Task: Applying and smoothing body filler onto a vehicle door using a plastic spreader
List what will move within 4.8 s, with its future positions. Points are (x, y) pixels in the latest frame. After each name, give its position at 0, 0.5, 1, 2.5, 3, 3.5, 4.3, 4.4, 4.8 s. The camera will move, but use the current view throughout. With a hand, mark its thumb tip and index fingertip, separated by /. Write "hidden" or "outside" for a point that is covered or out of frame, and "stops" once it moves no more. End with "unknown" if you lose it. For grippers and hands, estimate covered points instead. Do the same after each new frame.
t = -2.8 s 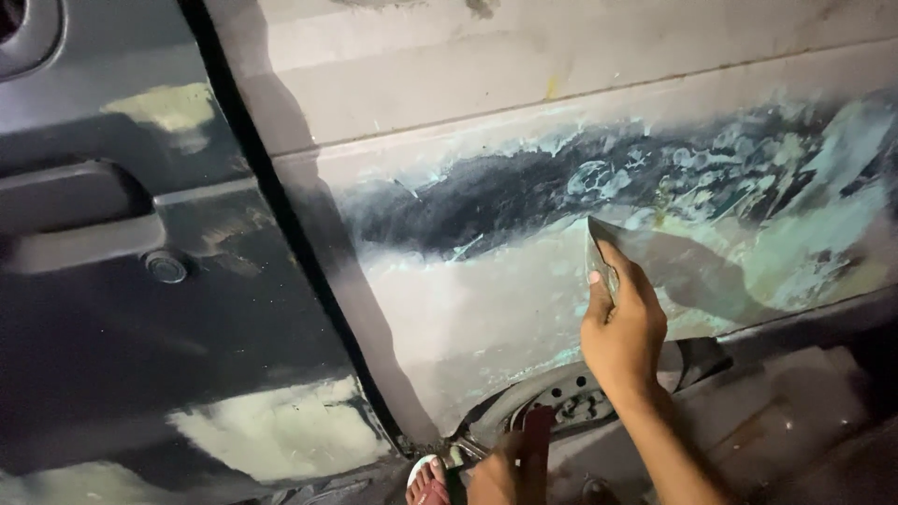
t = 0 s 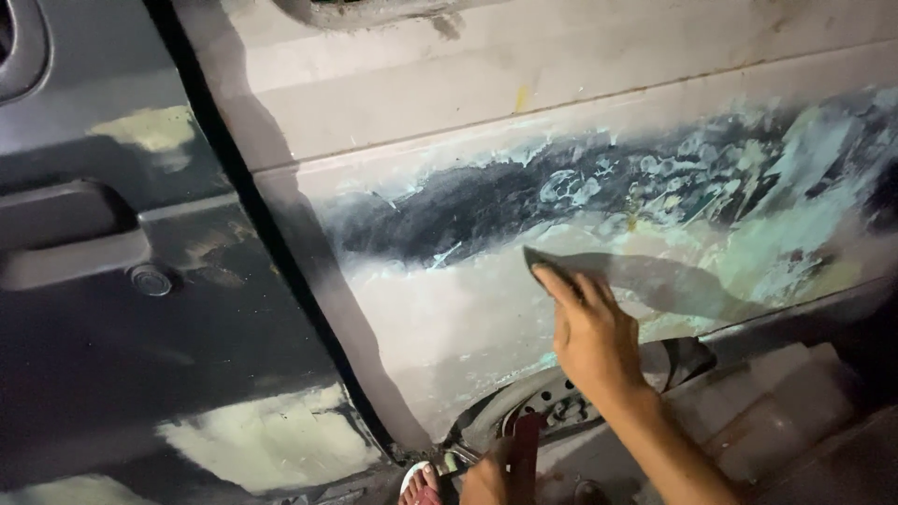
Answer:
red plastic spreader: hidden (500, 445) (478, 441) (467, 417) (485, 432) (498, 440) (464, 427) (448, 423) (480, 432)
filler-stained metal scraper: (542, 267) (521, 348) (539, 393) (547, 406) (565, 389) (563, 387) (543, 438) (548, 427) (551, 396)
right hand: (564, 305)/(540, 269) (533, 352)/(532, 327) (549, 399)/(546, 380) (553, 402)/(555, 405) (583, 393)/(598, 392) (575, 394)/(573, 382) (545, 433)/(533, 407) (552, 430)/(541, 407) (567, 413)/(562, 398)

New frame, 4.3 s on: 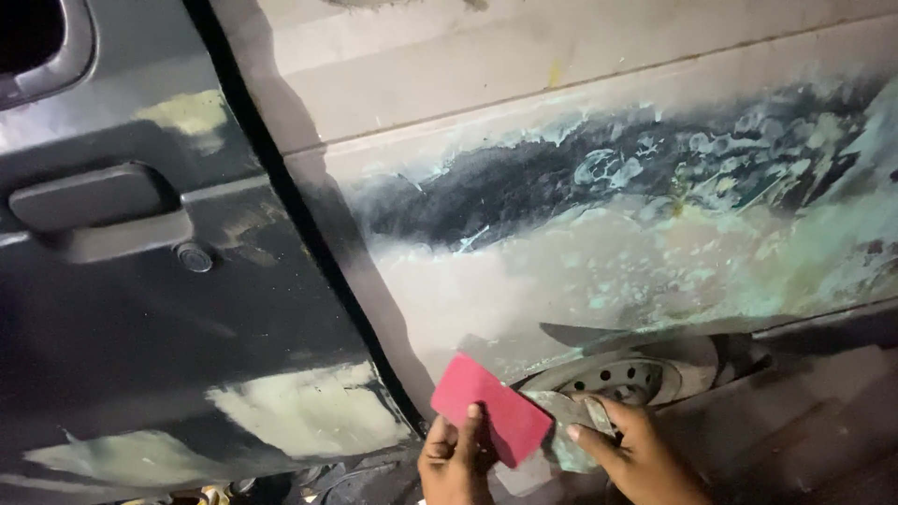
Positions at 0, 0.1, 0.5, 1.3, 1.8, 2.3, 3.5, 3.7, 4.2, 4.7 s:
red plastic spreader: (491, 410) (476, 404) (508, 416) (529, 441) (497, 432) (474, 434) (521, 405) (522, 406) (479, 401) (483, 405)
filler-stained metal scraper: (572, 426) (579, 416) (583, 386) (606, 410) (582, 398) (538, 458) (521, 242) (524, 264) (530, 292) (511, 262)
left hand: (474, 408)/(479, 402) (463, 407)/(460, 437) (500, 412)/(495, 423) (510, 411)/(514, 445) (480, 411)/(485, 406) (460, 413)/(472, 411) (514, 412)/(522, 408) (516, 410)/(522, 402) (473, 405)/(480, 404) (477, 409)/(487, 402)
right hand: (574, 422)/(564, 395) (582, 420)/(572, 396) (599, 404)/(594, 389) (622, 406)/(623, 400) (599, 388)/(600, 378) (559, 450)/(554, 441) (550, 292)/(495, 249) (542, 311)/(492, 272) (565, 335)/(520, 283) (531, 310)/(475, 261)

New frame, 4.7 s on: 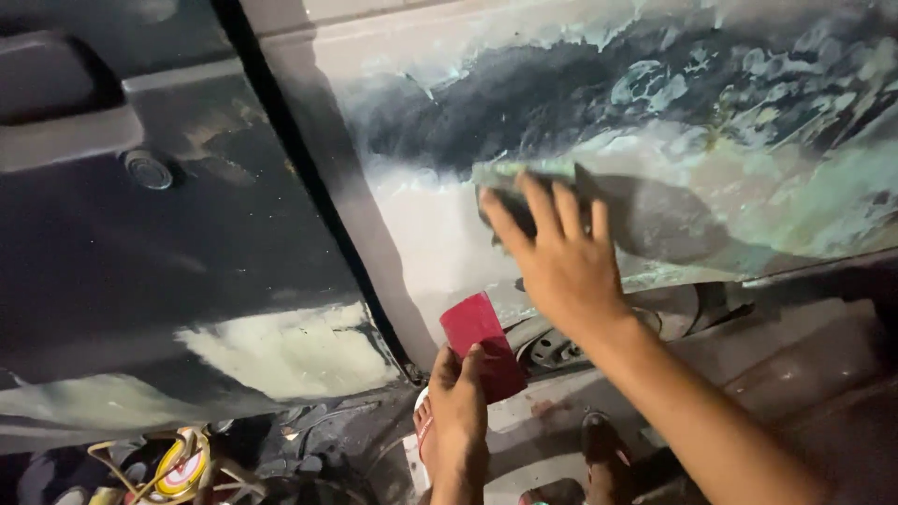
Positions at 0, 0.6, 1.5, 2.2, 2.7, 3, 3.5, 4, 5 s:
red plastic spreader: (483, 346) (491, 342) (514, 343) (522, 349) (528, 370) (503, 361) (560, 358) (528, 368) (539, 365)
filler-stained metal scraper: (523, 194) (521, 176) (576, 361) (599, 353) (567, 344) (573, 360) (588, 351) (626, 326) (527, 213)
left hand: (477, 351)/(487, 344) (482, 346)/(487, 335) (506, 360)/(510, 332) (521, 366)/(523, 351) (508, 354)/(512, 354) (482, 352)/(484, 341) (537, 375)/(563, 361) (529, 381)/(522, 370) (540, 374)/(533, 389)
right hand: (540, 248)/(485, 191) (574, 222)/(506, 172) (591, 335)/(570, 340) (623, 334)/(606, 333) (589, 360)/(578, 347) (584, 366)/(565, 353) (612, 347)/(597, 350) (641, 325)/(638, 326) (552, 258)/(509, 239)

